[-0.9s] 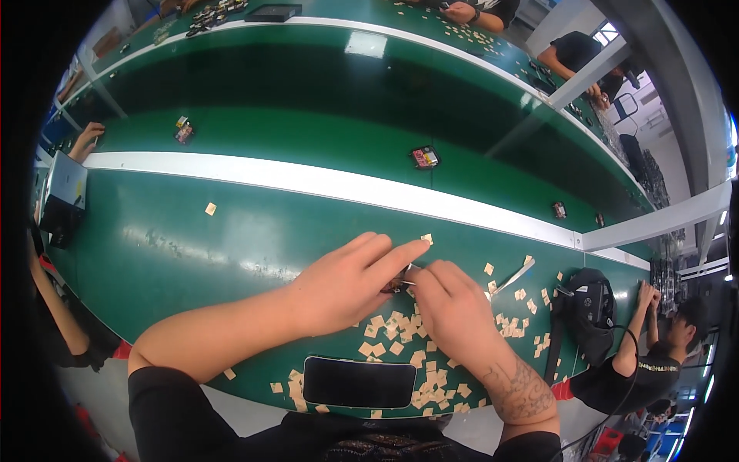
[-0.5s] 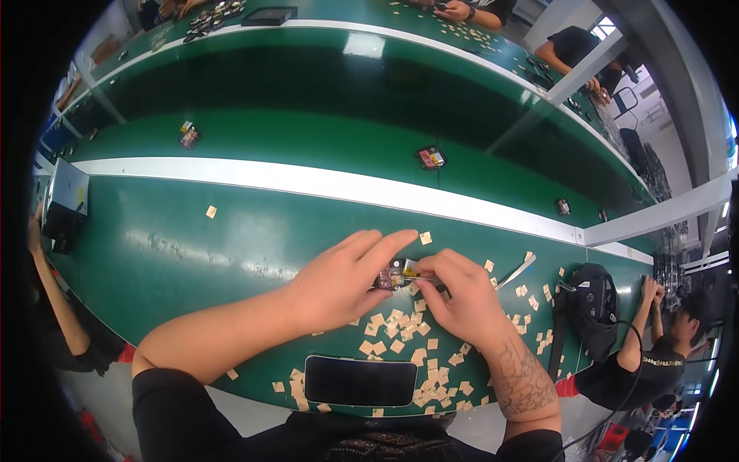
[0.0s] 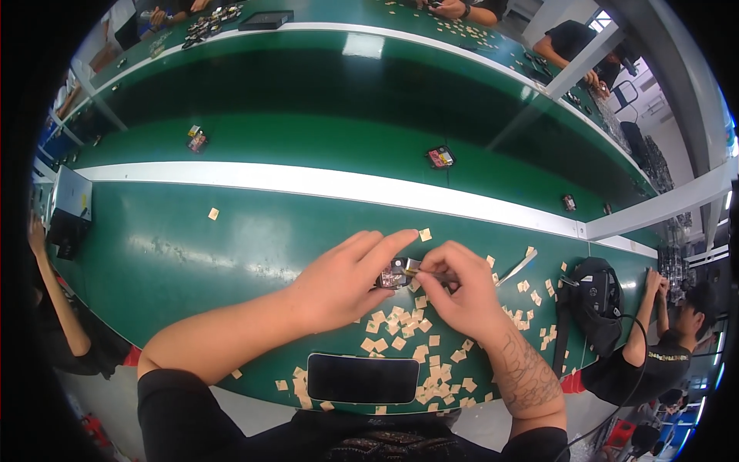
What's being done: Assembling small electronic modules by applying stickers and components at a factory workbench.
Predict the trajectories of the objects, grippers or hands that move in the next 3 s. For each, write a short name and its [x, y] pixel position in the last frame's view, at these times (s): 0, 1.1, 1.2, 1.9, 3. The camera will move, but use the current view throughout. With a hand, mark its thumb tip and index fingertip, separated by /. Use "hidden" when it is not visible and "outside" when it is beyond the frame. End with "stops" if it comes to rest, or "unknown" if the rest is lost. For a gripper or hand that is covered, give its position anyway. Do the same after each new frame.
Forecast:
small black electronic module: [396, 274] [398, 280] [398, 280] [398, 282] [360, 275]
left hand: [386, 291]/[414, 231] [384, 300]/[395, 282] [384, 300]/[395, 281] [385, 299]/[393, 276] [359, 293]/[364, 266]
right hand: [417, 278]/[424, 268] [413, 286]/[407, 268] [412, 286]/[406, 268] [413, 284]/[410, 267] [386, 277]/[383, 265]

